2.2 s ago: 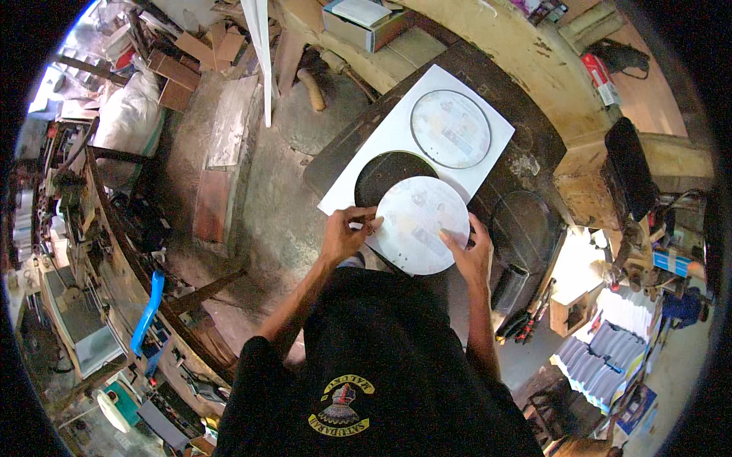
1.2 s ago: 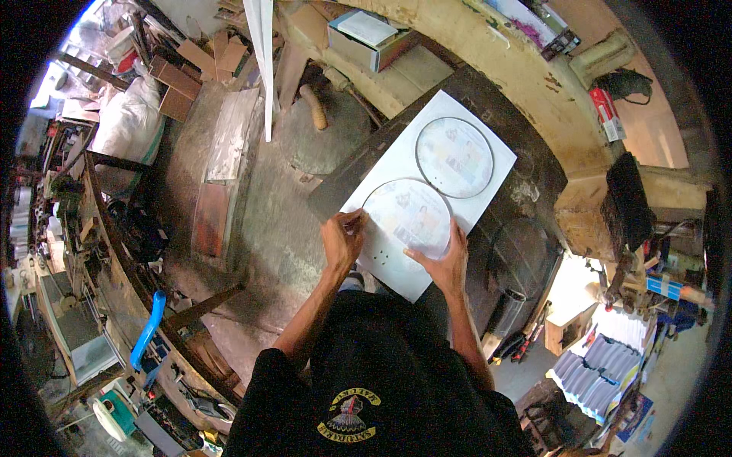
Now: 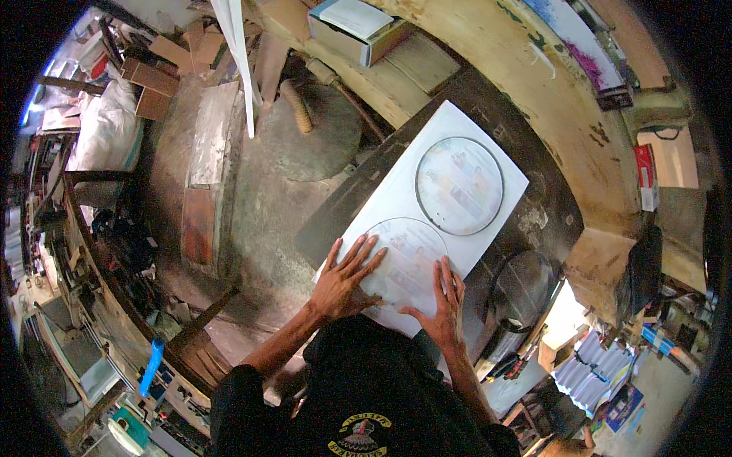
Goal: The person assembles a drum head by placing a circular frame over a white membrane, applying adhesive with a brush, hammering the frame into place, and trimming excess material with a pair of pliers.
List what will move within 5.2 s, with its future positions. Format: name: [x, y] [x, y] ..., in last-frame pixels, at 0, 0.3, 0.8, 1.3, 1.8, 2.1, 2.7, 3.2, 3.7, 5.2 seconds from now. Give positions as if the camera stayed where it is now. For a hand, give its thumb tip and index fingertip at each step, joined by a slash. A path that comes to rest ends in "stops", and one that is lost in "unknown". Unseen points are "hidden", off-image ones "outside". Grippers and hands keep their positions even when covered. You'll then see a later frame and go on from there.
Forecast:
white printed disc: [399, 264] [402, 265] [413, 277] stops
dark open metal ring: [525, 291] [525, 291] [525, 291] [524, 296] [432, 293] [421, 284] [410, 275] stops
left hand: [381, 300]/[386, 251] [381, 302]/[382, 250] [368, 284]/[366, 238] [349, 276]/[328, 242] [359, 285]/[342, 257] [338, 245]/[336, 234] [389, 272]/[360, 202] [385, 272]/[365, 204] [380, 274]/[365, 202] [390, 290]/[403, 245]
right hand: [406, 311]/[438, 263] [403, 312]/[437, 264] [429, 324]/[448, 307] [490, 307]/[496, 312] [386, 294]/[391, 301] [356, 274]/[381, 270] [421, 286]/[475, 284] [429, 286]/[474, 282] [424, 287]/[466, 276] [403, 296]/[416, 253]

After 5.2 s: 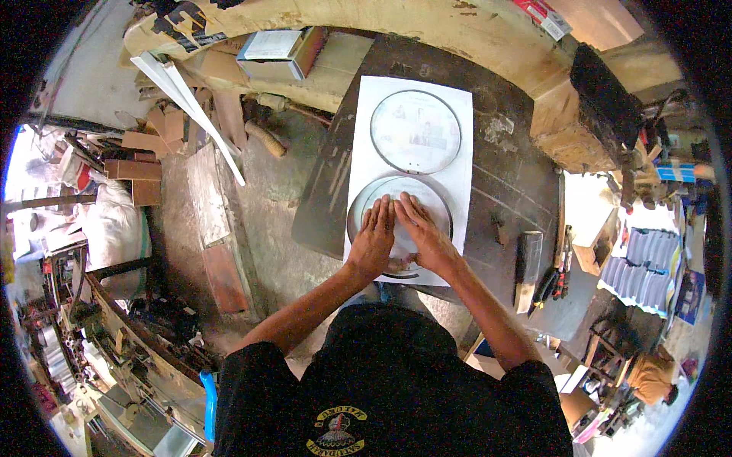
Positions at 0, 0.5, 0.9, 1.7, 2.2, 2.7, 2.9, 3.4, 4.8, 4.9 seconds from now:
wooden block tool wrapped in black tape: [527, 270] [527, 270] [527, 270] [527, 270] [533, 265] [501, 361] [474, 323] [427, 307] [441, 315] [439, 313]
left hand: [398, 252]/[388, 203] [396, 253]/[389, 204] [361, 270]/[370, 265] [398, 242]/[417, 232] [451, 233]/[453, 231] stops
right hand: [410, 251]/[399, 202] [404, 251]/[397, 204] [446, 218]/[454, 211] [457, 252]/[464, 251] [523, 289]/[545, 277] [509, 370]/[526, 368] [503, 360]/[501, 337] [422, 342]/[410, 332] [447, 358]/[429, 351] [443, 354]/[426, 348]

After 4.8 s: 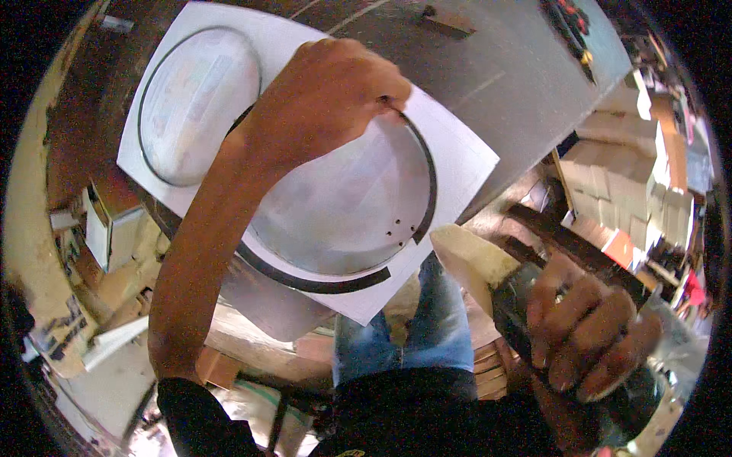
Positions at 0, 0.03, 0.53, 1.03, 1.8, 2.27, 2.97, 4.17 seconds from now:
dark open metal ring: [334, 192] [328, 194] [331, 186] [332, 185] [334, 180] [329, 175] [339, 185] [314, 196]
wooden block tool wrapped in black tape: [555, 337] [548, 339] [508, 351] [504, 351] [556, 324] [595, 222] [544, 29] outside
left hand: [391, 104]/[394, 99] [394, 104]/[392, 99] [400, 102]/[399, 98] [399, 103]/[401, 100] [407, 106]/[402, 105] [289, 98]/[250, 50] [244, 180]/[239, 176] [248, 193]/[247, 193]
right hand: [613, 414]/[573, 400] [603, 418]/[563, 403] [523, 423]/[508, 400] [503, 415]/[495, 391] [561, 405]/[545, 340] [602, 405]/[616, 206] [590, 42]/outside [103, 109]/[126, 25]

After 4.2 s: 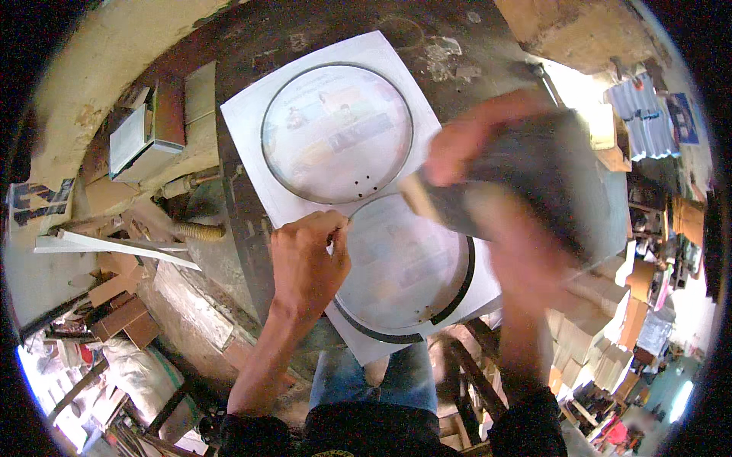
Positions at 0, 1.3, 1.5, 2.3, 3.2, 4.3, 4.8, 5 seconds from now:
white rectangular board with circular cutouts: [368, 197] [368, 197] [368, 197] [368, 197] [380, 211] [373, 291] stops
dark open metal ring: [401, 267] [405, 263] [405, 258] [405, 266] [357, 308] [357, 308] [357, 308] [362, 292]
wooden block tool wrapped in black tape: [509, 183] [374, 179] [362, 244] [271, 277] [285, 287] [404, 91] [244, 352] [240, 351]
left hand: [339, 229]/[339, 229] [359, 319]/[353, 311] [363, 316]/[354, 306] [358, 313]/[358, 315] [352, 314]/[334, 310] [390, 371]/[282, 387] [369, 325]/[280, 364] [340, 326]/[305, 330]
right hand: [463, 211]/[473, 142] [371, 223]/[336, 221] [338, 288]/[298, 284] [283, 303]/[250, 282] [296, 321]/[254, 310] [386, 72]/[344, 28] [254, 340]/[217, 312] [237, 340]/[210, 314]

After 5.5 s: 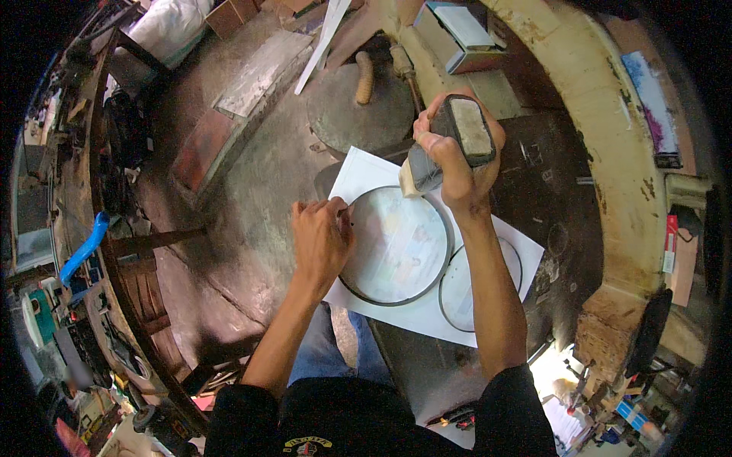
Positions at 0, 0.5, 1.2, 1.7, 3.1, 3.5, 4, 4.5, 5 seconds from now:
wooden block tool wrapped in black tape: [452, 143] [421, 142] [374, 149] [351, 146] [514, 263] stops
left hand: [343, 215]/[344, 212] [338, 214]/[334, 202] [328, 220]/[318, 209] [336, 224]/[324, 204] [312, 259]/[295, 240] [343, 230]/[342, 213] [345, 236]/[350, 223] [340, 240]/[343, 216] [350, 221]/[335, 213]
right hand: [431, 135]/[430, 114] [384, 147]/[387, 117] [344, 169]/[345, 148] [311, 166]/[317, 145] [377, 222]/[359, 199] [364, 210]/[359, 206] stops

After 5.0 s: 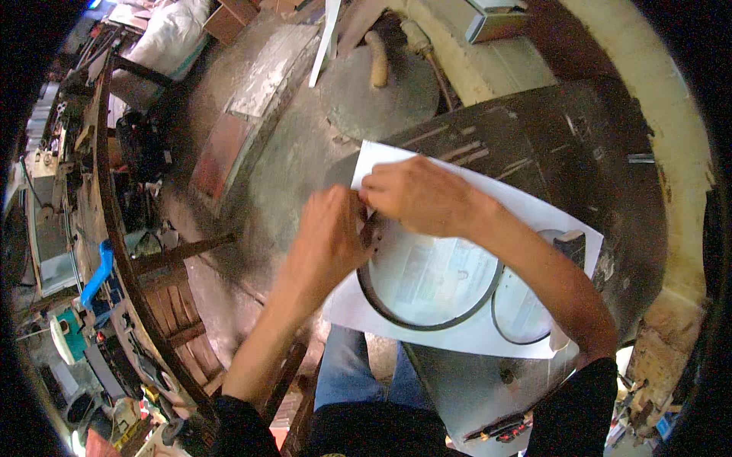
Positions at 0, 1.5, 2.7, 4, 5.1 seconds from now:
left hand: [372, 226]/[352, 218] [370, 205]/[375, 161] [396, 172]/[401, 168] [437, 185]/[445, 172] [449, 196]/[466, 181]
right hand: [382, 207]/[381, 203] [419, 180]/[414, 142] [433, 182]/[442, 171] [481, 213]/[493, 200] [510, 255]/[532, 241]

